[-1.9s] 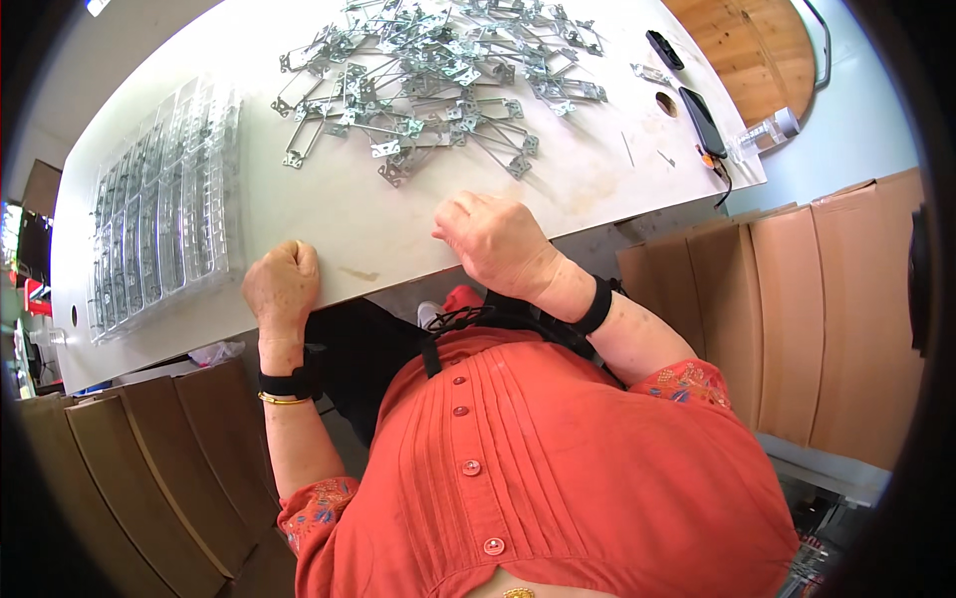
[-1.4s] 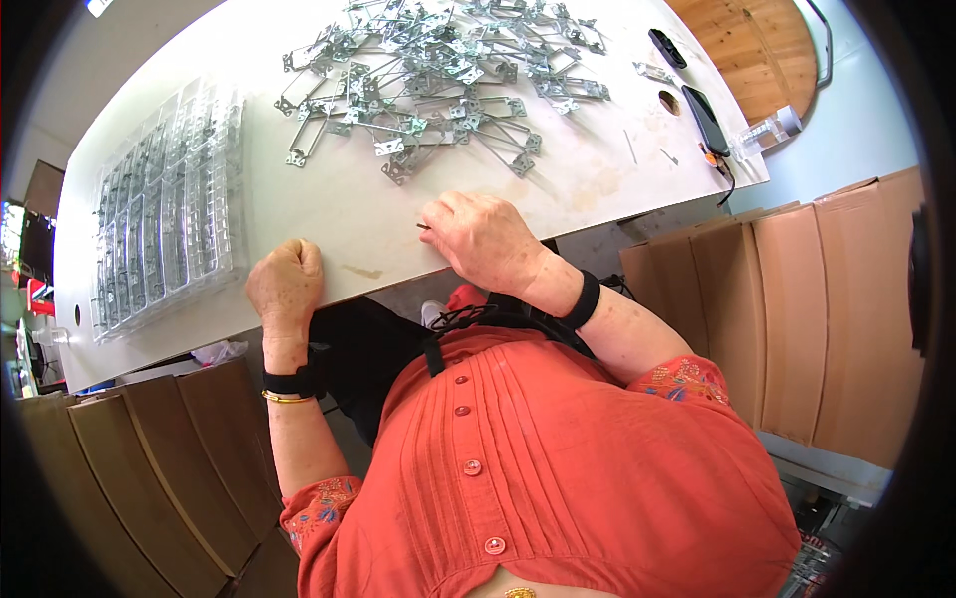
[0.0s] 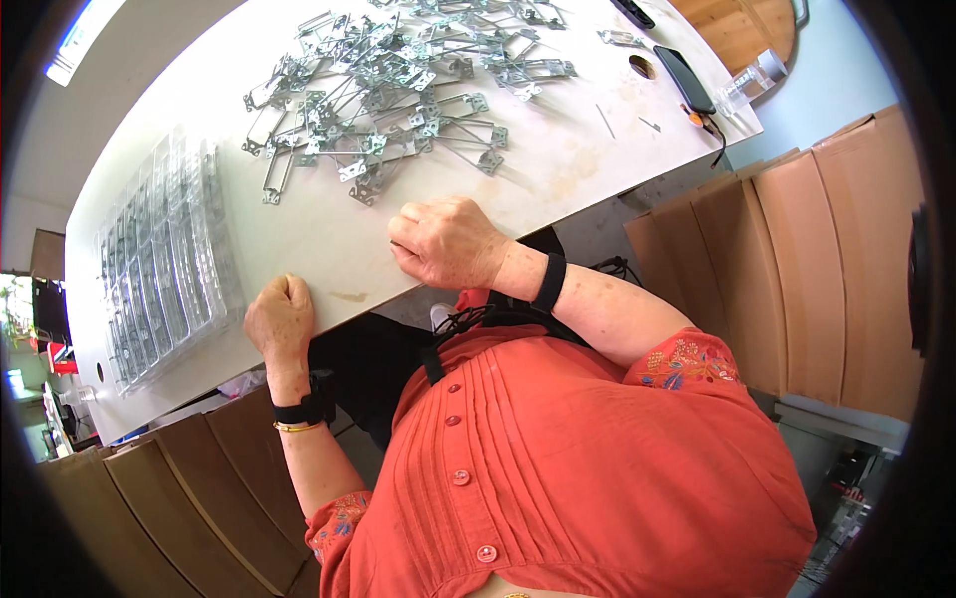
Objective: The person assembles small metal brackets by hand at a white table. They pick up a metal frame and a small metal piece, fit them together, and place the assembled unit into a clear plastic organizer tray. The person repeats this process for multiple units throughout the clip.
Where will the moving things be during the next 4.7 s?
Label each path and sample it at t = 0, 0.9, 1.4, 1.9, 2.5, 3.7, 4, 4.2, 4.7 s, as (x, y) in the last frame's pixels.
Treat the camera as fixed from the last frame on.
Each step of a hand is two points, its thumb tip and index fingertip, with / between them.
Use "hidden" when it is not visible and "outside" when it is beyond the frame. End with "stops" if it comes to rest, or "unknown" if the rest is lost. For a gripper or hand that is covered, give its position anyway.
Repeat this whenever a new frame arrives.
metal wire bracket with end plates: (278, 173) (278, 173) (278, 173) (291, 185) (296, 198) (321, 261) (325, 264) (323, 260) (324, 254)
small dark metal pin: (396, 244) hidden hidden (406, 245) (412, 245) (425, 238) stops
left hand: (290, 276)/(290, 297) (296, 260)/(289, 284) (304, 210)/(284, 189) (316, 217)/(309, 208) (316, 228)/(309, 228) (347, 283)/(320, 278) (329, 296)/(317, 277) (319, 301)/(301, 269) (348, 263)/(316, 240)

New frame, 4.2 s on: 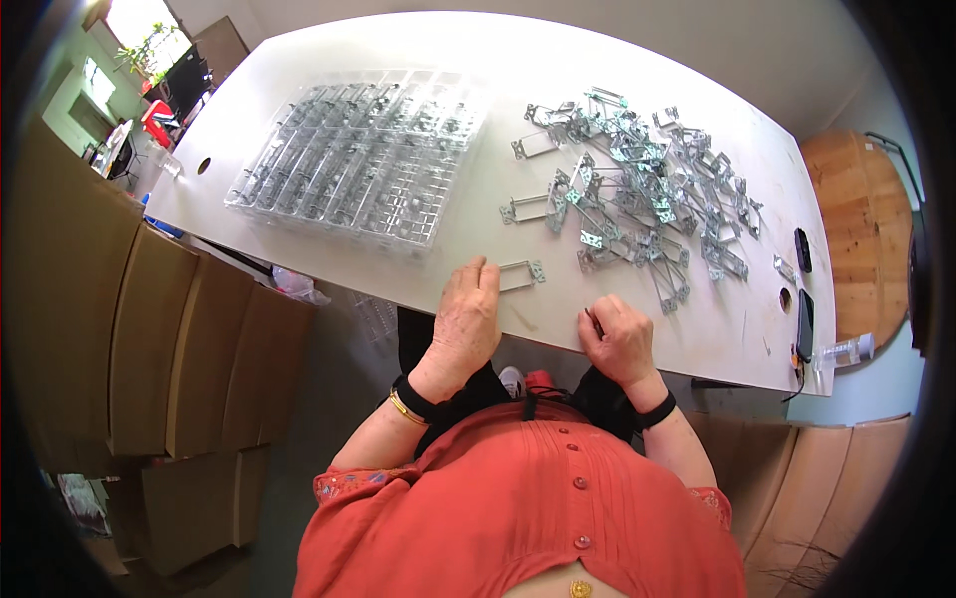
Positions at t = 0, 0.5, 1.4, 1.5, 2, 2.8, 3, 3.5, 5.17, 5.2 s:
metal wire bracket with end plates: (514, 277) (521, 274) (522, 305) (519, 308) (530, 303) (541, 295) (542, 291) stops
small dark metal pin: (593, 321) (593, 323) (590, 307) (588, 306) (594, 298) (582, 292) (580, 283) (579, 288) stops
left hand: (483, 300)/(491, 267) (529, 294)/(524, 259) (497, 339)/(505, 303) (493, 337)/(503, 309) (504, 300)/(510, 285) (522, 315)/(532, 278) (524, 312)/(532, 274) (531, 307)/(530, 271) (536, 304)/(533, 264) (536, 304)/(533, 263)
right hand: (584, 315)/(597, 321) (584, 315)/(595, 320) (584, 311)/(590, 303) (584, 311)/(590, 303) (593, 304)/(600, 298) (588, 292)/(593, 286) (587, 282)/(593, 278) (584, 283)/(588, 280) (578, 290)/(581, 283) (578, 290)/(581, 284)

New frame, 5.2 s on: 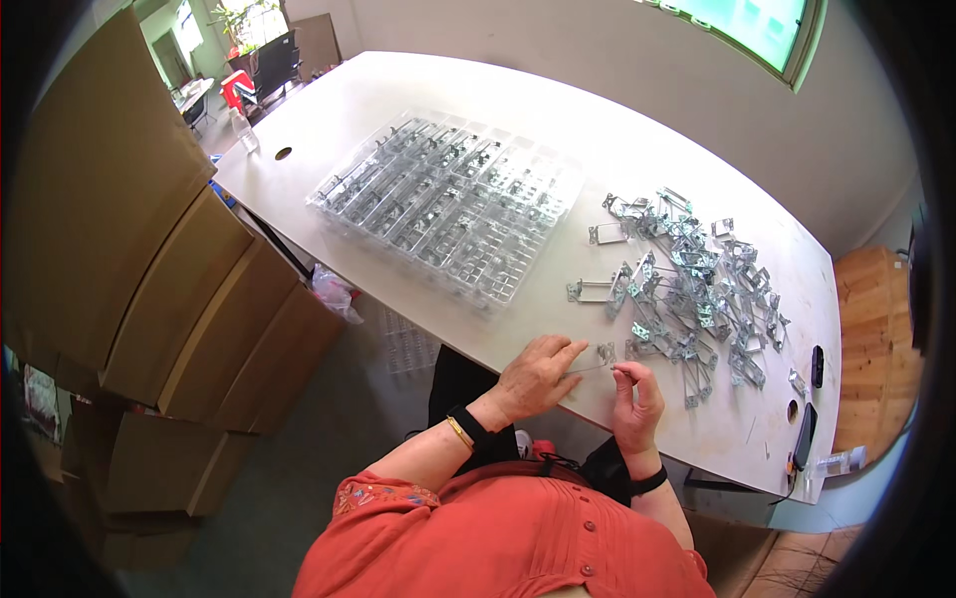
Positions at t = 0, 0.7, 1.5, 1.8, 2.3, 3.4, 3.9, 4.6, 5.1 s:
left hand: (577, 376)/(584, 340) (565, 387)/(578, 357) stops

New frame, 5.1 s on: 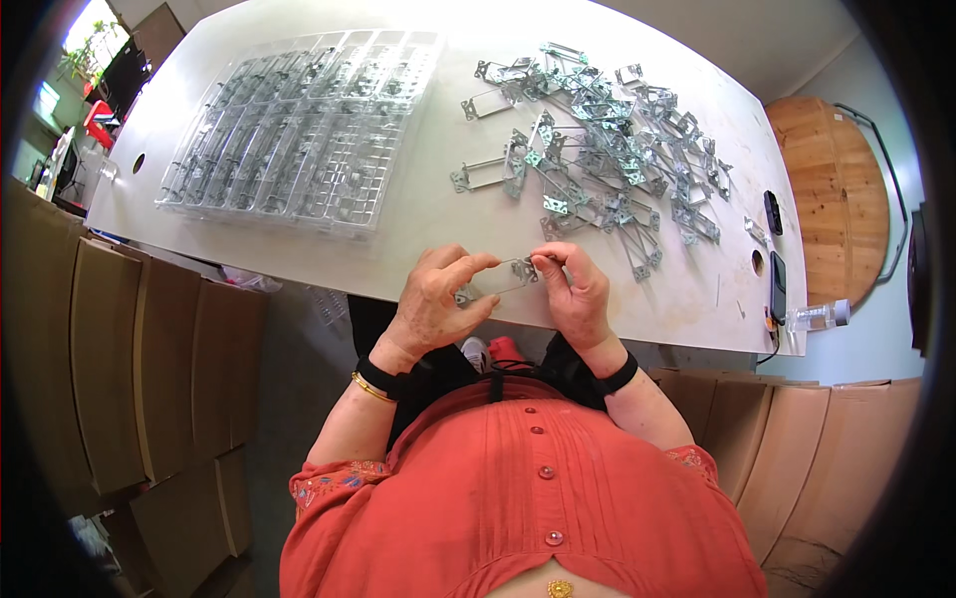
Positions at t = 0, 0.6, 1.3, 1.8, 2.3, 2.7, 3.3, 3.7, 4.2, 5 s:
small dark metal pin: (530, 260) (531, 258) (529, 258) (540, 257) (542, 260) (555, 248) (540, 256) (543, 256) (541, 260) (534, 264)
right hand: (533, 259)/(541, 252) (536, 259)/(537, 249) (536, 257)/(535, 247) (547, 256)/(550, 250) (550, 256)/(545, 239) (552, 255)/(551, 228) (549, 257)/(551, 246) (549, 256)/(552, 247) (546, 261)/(551, 248) (538, 262)/(546, 253)

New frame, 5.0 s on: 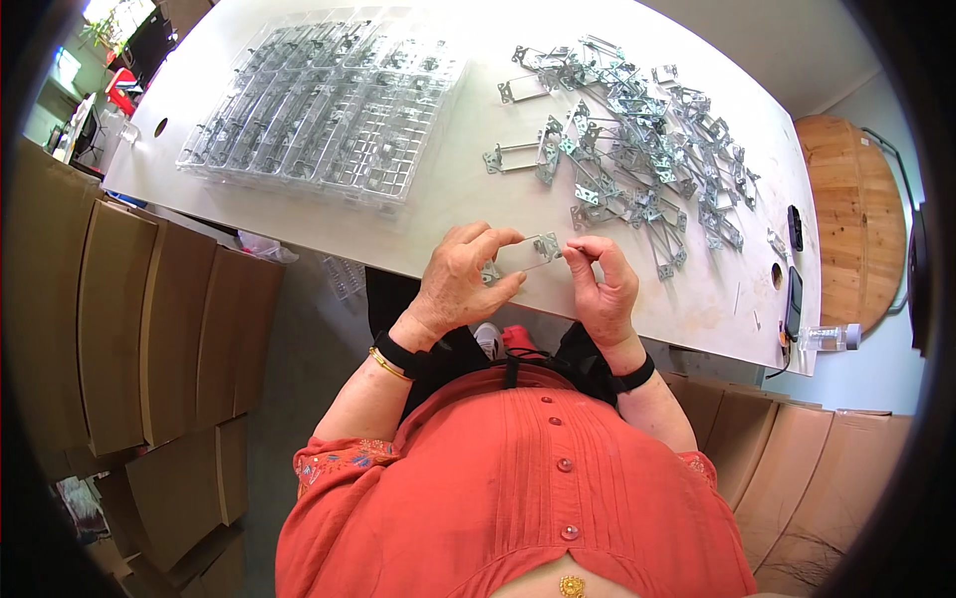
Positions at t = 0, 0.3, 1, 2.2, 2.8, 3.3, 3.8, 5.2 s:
left hand: (516, 275)/(516, 239) (516, 275)/(516, 239) (508, 271)/(513, 231) (451, 303)/(448, 291) (519, 348)/(512, 341) (514, 270)/(522, 232) (520, 267)/(526, 231) (517, 265)/(518, 230)

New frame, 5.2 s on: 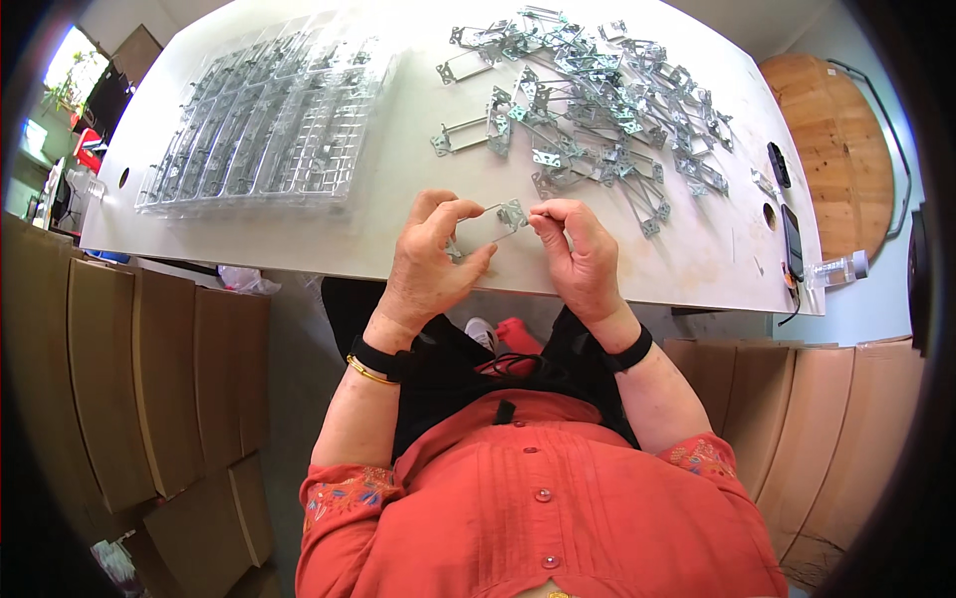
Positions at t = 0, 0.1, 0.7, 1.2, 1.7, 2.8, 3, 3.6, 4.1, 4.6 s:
metal wire bracket with end plates: (484, 230) (486, 230) (484, 231) (485, 231) (495, 228) (481, 194) (481, 203) (495, 230) stops
left hand: (487, 248)/(481, 210) (487, 248)/(481, 209) (486, 247)/(481, 210) (486, 249)/(481, 210) (482, 247)/(487, 207) (486, 216)/(477, 210) (476, 225)/(470, 219) (485, 248)/(484, 218) stops

